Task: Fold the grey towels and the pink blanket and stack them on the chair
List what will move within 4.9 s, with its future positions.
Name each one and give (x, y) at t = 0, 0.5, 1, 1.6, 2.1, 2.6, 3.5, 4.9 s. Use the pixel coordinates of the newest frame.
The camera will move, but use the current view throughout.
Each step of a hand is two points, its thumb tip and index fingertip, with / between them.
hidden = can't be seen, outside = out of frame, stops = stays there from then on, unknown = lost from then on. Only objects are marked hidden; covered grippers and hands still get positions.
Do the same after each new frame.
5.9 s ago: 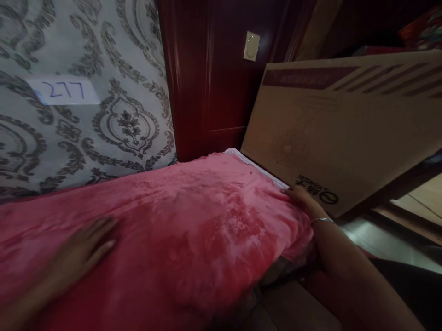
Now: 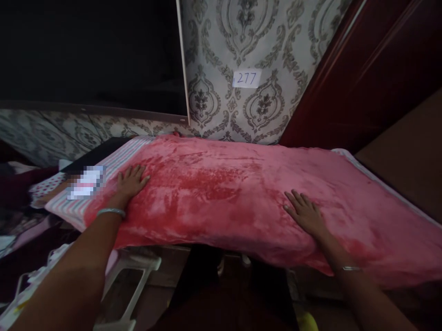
pink blanket: (252, 202) (245, 200) (242, 200) (243, 192) (247, 195) (252, 200) (260, 208) (261, 182)
left hand: (147, 177)/(144, 167) (128, 174)/(125, 171) unknown
right hand: (284, 206)/(283, 194) (282, 201)/(277, 195) (257, 198)/(253, 200) (259, 199)/(258, 201) (261, 198)/(261, 199) (261, 195)/(261, 198) (284, 197)/(275, 195) unknown

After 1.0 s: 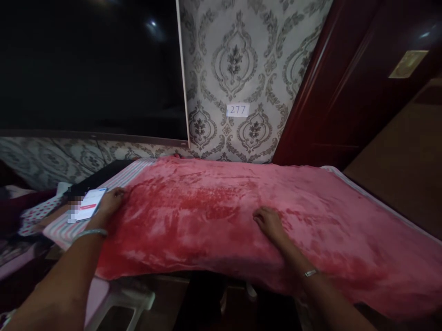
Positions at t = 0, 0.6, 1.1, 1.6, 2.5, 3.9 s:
pink blanket: (242, 219) (242, 210) (246, 213) (251, 218) (257, 224) (256, 200)
right hand: (256, 216)/(253, 218) (258, 216)/(258, 219) (260, 216)/(260, 217) (260, 213)/(260, 216) (281, 213)/(272, 212) unknown

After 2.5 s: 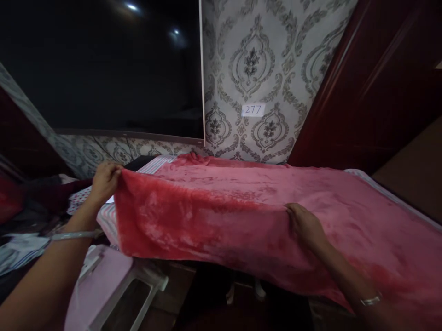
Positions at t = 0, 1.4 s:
pink blanket: (266, 216) (265, 193)
left hand: (119, 171)/(122, 172) (139, 126)/(141, 127)

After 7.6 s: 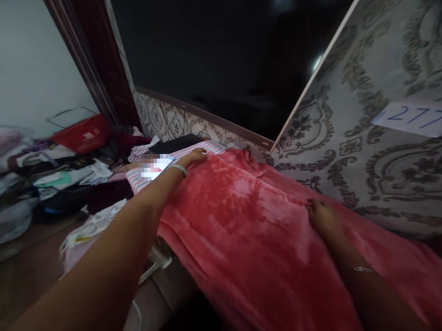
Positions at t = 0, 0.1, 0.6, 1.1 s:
pink blanket: (304, 244) (299, 246) (321, 278) (328, 279)
left hand: (207, 158)/(206, 154) (201, 161)/(201, 156) (174, 193)/(176, 176) (171, 198)/(178, 183)
right hand: (308, 204)/(307, 202) (303, 208)/(298, 203) (260, 306)/(245, 284) (254, 300)/(244, 283)

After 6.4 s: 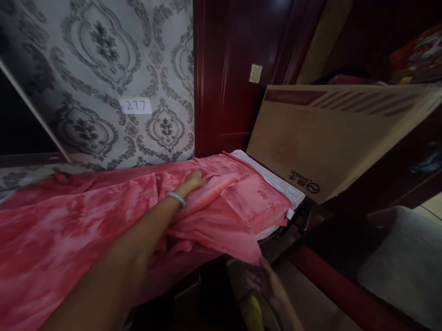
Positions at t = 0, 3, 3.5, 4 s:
pink blanket: (131, 216) (130, 223) (138, 219) (170, 210)
left hand: (202, 179)/(203, 178) (184, 240)/(187, 228) (222, 192)/(220, 192) (213, 157)/(213, 154)
right hand: (260, 258)/(254, 253) (316, 166)/(318, 167) unknown

